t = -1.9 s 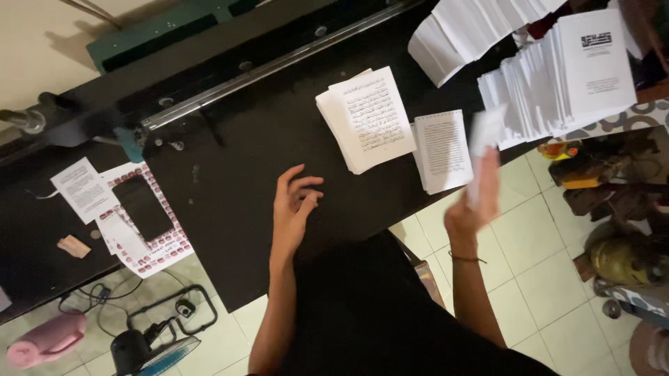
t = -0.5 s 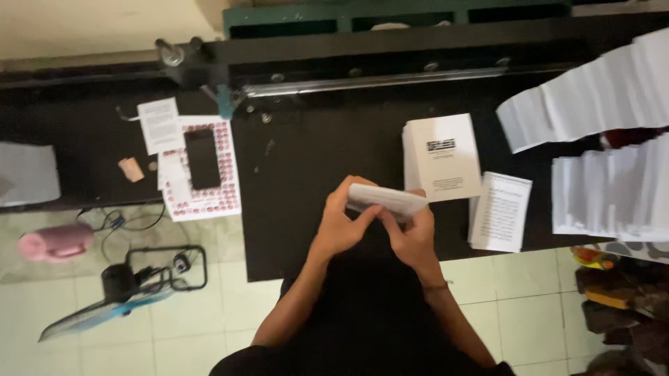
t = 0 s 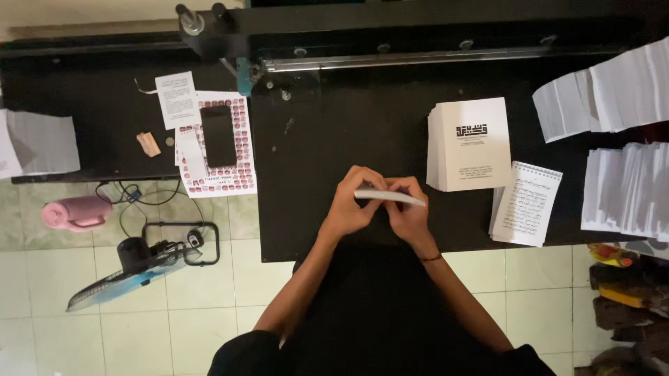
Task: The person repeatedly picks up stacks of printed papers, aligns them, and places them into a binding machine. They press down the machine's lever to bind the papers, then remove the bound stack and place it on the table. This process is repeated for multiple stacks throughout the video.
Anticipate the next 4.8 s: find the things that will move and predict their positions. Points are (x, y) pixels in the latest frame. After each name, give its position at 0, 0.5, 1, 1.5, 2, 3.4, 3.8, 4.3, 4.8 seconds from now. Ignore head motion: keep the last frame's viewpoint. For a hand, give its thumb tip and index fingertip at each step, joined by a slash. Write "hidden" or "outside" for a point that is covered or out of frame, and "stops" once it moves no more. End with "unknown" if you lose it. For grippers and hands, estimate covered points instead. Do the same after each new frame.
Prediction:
bundle of Arabic text pages: (389, 196) (358, 118) (344, 92) (344, 89) (343, 88) (343, 91) (342, 90) (342, 109) (350, 186)
left hand: (389, 196)/(384, 190) (353, 126)/(345, 117) (339, 135)/(343, 121) (337, 127)/(340, 119) (336, 126)/(336, 123) (341, 125)/(339, 126) (340, 125)/(338, 125) (333, 125)/(318, 104) (361, 180)/(359, 172)
right hand: (382, 192)/(392, 191) (367, 140)/(387, 114) (356, 107)/(375, 87) (356, 103)/(373, 80) (363, 115)/(375, 86) (363, 116)/(375, 94) (363, 116)/(375, 93) (364, 128)/(373, 113) (381, 201)/(389, 181)

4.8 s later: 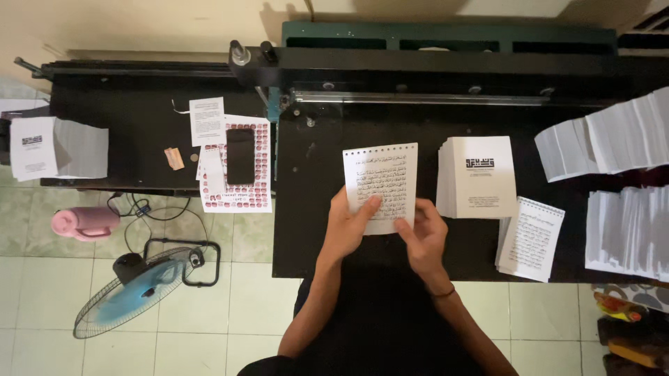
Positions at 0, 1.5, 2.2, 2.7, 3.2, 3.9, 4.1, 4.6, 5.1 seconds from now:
bundle of Arabic text pages: (380, 188) (528, 237) (533, 240) stops
bundle of pages with logo cover: (484, 176) (484, 176) (486, 176) (482, 195) (399, 221) (385, 168) (370, 144) (368, 125) (367, 125)
left hand: (381, 194)/(379, 188) (435, 217)/(449, 203) (470, 200)/(468, 167) (472, 202)/(444, 163) (403, 224)/(399, 214) (380, 183)/(376, 173) (364, 151)/(359, 147) (357, 155)/(359, 144) (358, 154)/(360, 148)
right hand: (396, 219)/(404, 201) (525, 250)/(548, 235) (503, 183)/(524, 176) (506, 205)/(523, 206) (396, 223)/(408, 219) (393, 189)/(400, 175) (385, 164)/(401, 143) (380, 137)/(393, 123) (385, 146)/(392, 123)

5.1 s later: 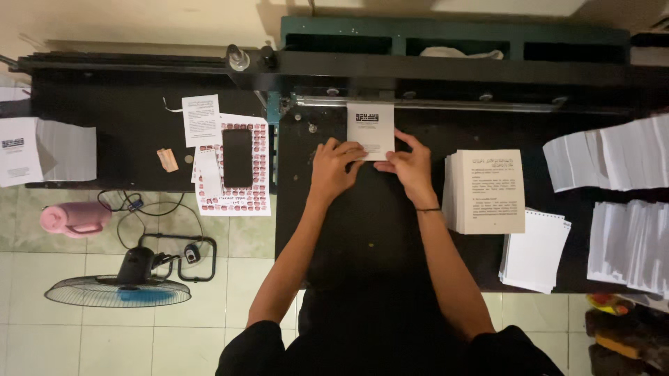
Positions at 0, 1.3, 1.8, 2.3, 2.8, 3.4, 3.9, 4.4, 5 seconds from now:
bundle of pages with logo cover: (370, 131) (381, 190) (420, 222) (525, 239) (532, 242) (533, 255) stops
bundle of printed pages: (492, 191) (492, 191) (492, 191) (492, 191) (492, 191) (506, 194) (503, 194) (505, 192) (472, 215)
left hand: (361, 162)/(364, 157) (379, 203)/(368, 190) (433, 234)/(422, 210) (402, 208)/(395, 199) (469, 220)/(473, 188) (476, 219)/(480, 186) (474, 217)/(478, 186) (473, 217)/(475, 185) (471, 233)/(454, 196)
right hand: (389, 154)/(396, 130) (391, 224)/(400, 206) (447, 257)/(453, 240) (493, 273)/(527, 245) (553, 236)/(572, 231) (512, 204)/(538, 198) (513, 205)/(539, 201) (521, 206)/(542, 204) (470, 232)/(492, 224)

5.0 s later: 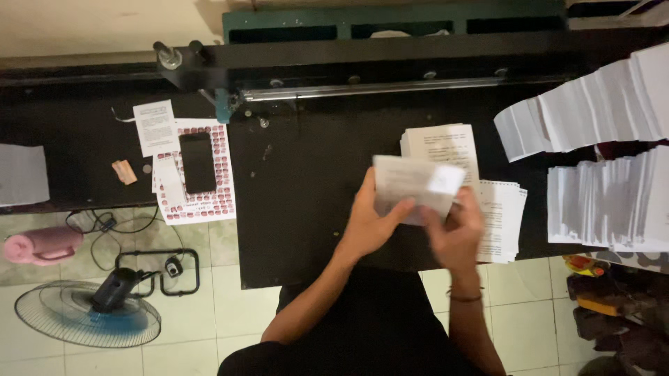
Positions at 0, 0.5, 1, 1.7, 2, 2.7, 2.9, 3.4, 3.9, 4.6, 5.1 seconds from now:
bundle of printed pages: (417, 188) (366, 212) (352, 180) (322, 118) (320, 115) (319, 115) (319, 114) (318, 115) (320, 118) (359, 199) (567, 256)
left hand: (415, 206)/(399, 171) (363, 216)/(357, 207) (345, 190)/(342, 179) (315, 151)/(315, 140) (315, 150)/(317, 141) (321, 149)/(320, 138) (317, 151)/(318, 139) (316, 150)/(316, 140) (319, 151)/(317, 142) (354, 202)/(350, 193) (394, 207)/(388, 197)
right hand: (418, 205)/(437, 195) (357, 216)/(368, 212) (357, 194)/(359, 188) (331, 132)/(347, 116) (332, 131)/(346, 116) (338, 137)/(346, 118) (339, 138)/(348, 120) (340, 138)/(348, 120) (340, 138)/(350, 121) (362, 230)/(371, 207) (536, 258)/(558, 243)

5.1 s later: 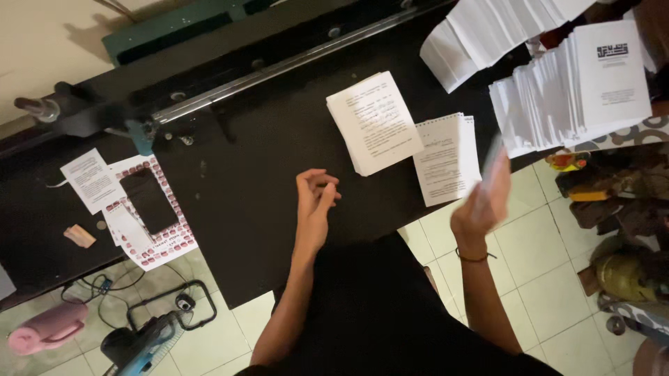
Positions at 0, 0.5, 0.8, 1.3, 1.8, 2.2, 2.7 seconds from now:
bundle of printed pages: (490, 175) (446, 151) (449, 147) (441, 158) stops
bundle of printed pages: (376, 121) (376, 121) (376, 121) (376, 121) (372, 120) (376, 118) (390, 114)
left hand: (328, 183)/(322, 174) (329, 182)/(320, 172) (320, 180)/(312, 173) (319, 183)/(310, 172) (355, 160)/(341, 126) (360, 159)/(344, 124) (364, 163)/(352, 126)
right hand: (478, 183)/(494, 161) (401, 172)/(472, 121) (420, 162)/(478, 118) (424, 152)/(478, 100) (379, 123)/(401, 109) (383, 121)/(403, 107) (391, 119)/(411, 105)

